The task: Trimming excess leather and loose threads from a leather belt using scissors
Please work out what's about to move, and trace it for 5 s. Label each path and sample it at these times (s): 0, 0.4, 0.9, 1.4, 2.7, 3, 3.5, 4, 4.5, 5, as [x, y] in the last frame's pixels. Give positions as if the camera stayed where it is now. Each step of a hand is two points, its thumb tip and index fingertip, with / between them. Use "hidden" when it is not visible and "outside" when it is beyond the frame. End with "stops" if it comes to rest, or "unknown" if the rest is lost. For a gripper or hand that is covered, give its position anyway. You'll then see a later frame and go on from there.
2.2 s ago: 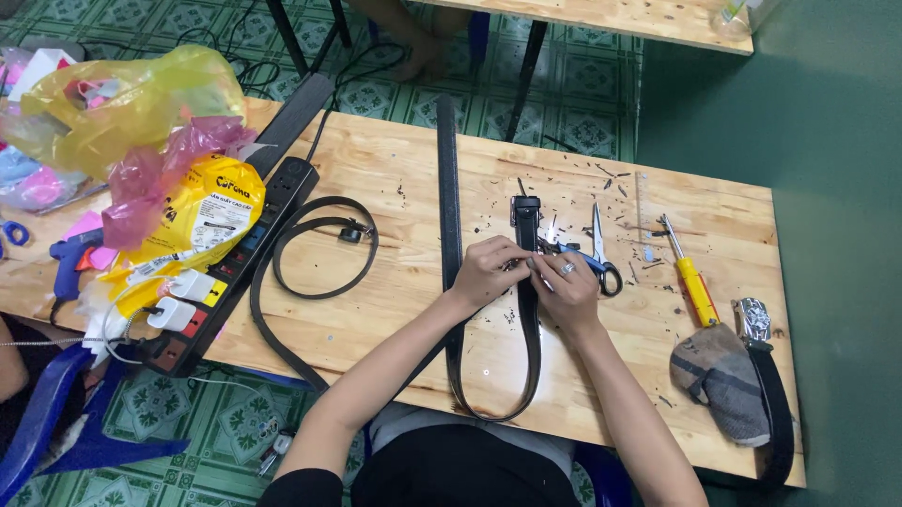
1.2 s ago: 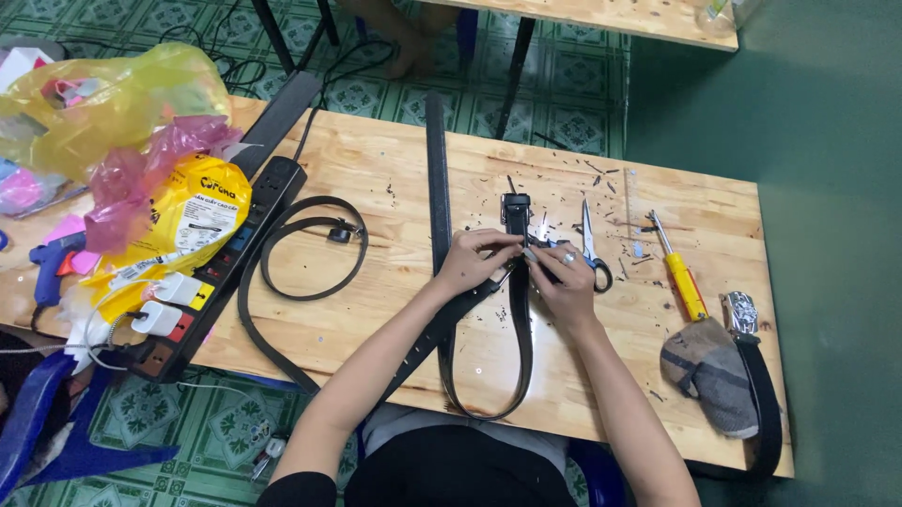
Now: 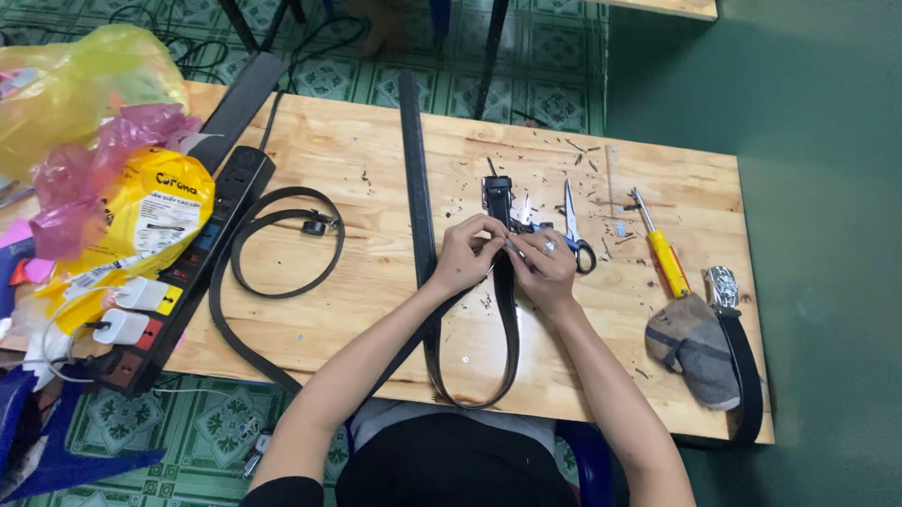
left hand: [502, 235]/[503, 239] [496, 225]/[502, 225] [485, 219]/[491, 213] [496, 232]/[507, 224] [501, 252]/[494, 246] [498, 254]/[488, 255] [495, 246]/[480, 260] [494, 236]/[485, 246] [479, 231]/[489, 227] [502, 244]/[498, 244]
right hand: [508, 243]/[507, 236] [509, 241]/[511, 235] [524, 236]/[519, 222] [518, 239]/[519, 227] [500, 259]/[503, 238] [498, 261]/[503, 240] [496, 257]/[500, 239] [499, 251]/[506, 233] [511, 243]/[516, 229] [506, 248]/[503, 237]

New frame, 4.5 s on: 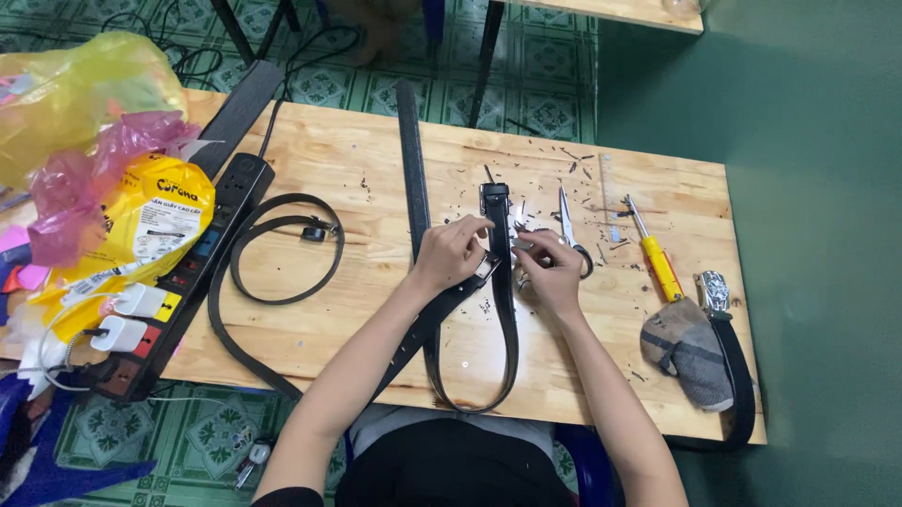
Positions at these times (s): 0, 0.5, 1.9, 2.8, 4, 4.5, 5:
small grey metal piece: [519, 244] [506, 249] [501, 251] [507, 247] [502, 255] [505, 248] [505, 243]
left hand: [478, 235]/[489, 231] [502, 247]/[497, 247] [495, 246]/[482, 251] [486, 225]/[486, 219] [491, 231]/[492, 222] [476, 221]/[483, 215] [484, 228]/[485, 216]
right hand: [511, 246]/[516, 232] [506, 251]/[503, 240] [506, 253]/[507, 247] [507, 250]/[509, 241] [501, 256]/[501, 246] [504, 251]/[507, 241] [508, 246]/[508, 232]

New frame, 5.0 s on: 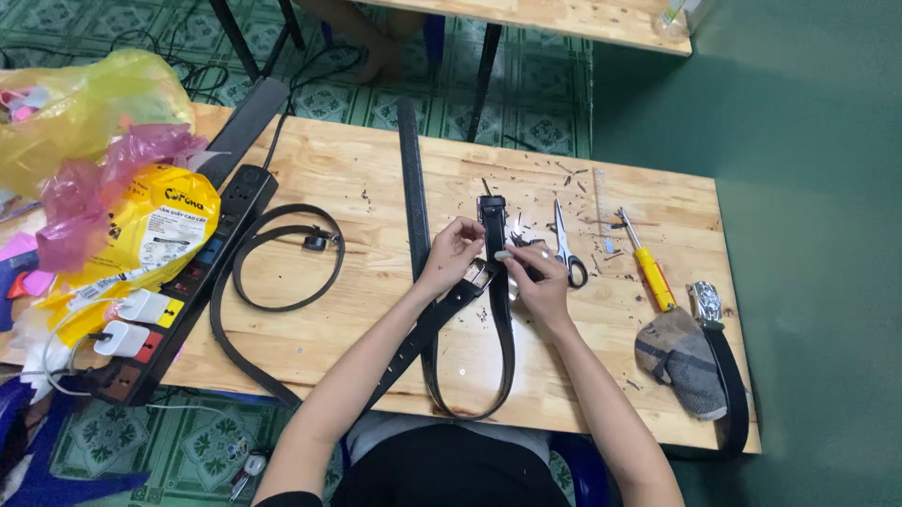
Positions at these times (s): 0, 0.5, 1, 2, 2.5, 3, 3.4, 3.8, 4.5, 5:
small grey metal piece: [502, 255] [500, 255] [500, 255] [505, 252] [512, 250] [504, 251] [485, 237] [483, 236] [489, 236] [490, 241]
blue-handled cutting pliers: [528, 242] [528, 242] [528, 242] [528, 242] [528, 242] [528, 242] [527, 257] [532, 252] [514, 259] [515, 263]
left hand: [482, 240]/[483, 229] [482, 245]/[485, 233] [480, 248]/[486, 234] [482, 248]/[484, 240] [486, 250]/[484, 243] [499, 258]/[501, 243] [483, 239]/[484, 229] [482, 236]/[481, 225] [494, 246]/[492, 224] [496, 248]/[493, 230]
right hand: [505, 257]/[505, 244] [501, 260]/[502, 247] [501, 261]/[500, 247] [506, 257]/[507, 245] [512, 253]/[515, 239] [507, 260]/[508, 243] [520, 263]/[537, 260] [526, 259]/[540, 260] [504, 265]/[519, 254] [505, 264]/[515, 239]

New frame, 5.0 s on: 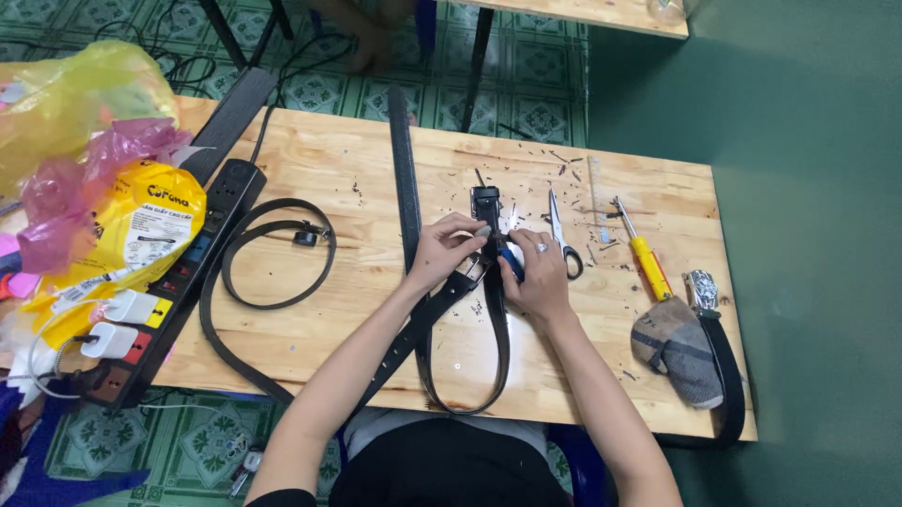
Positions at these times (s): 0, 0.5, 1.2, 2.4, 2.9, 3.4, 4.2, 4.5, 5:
left hand: [489, 240]/[486, 222] [488, 238]/[485, 220] [479, 230]/[481, 215] [486, 239]/[481, 227] [482, 234]/[485, 236] stops

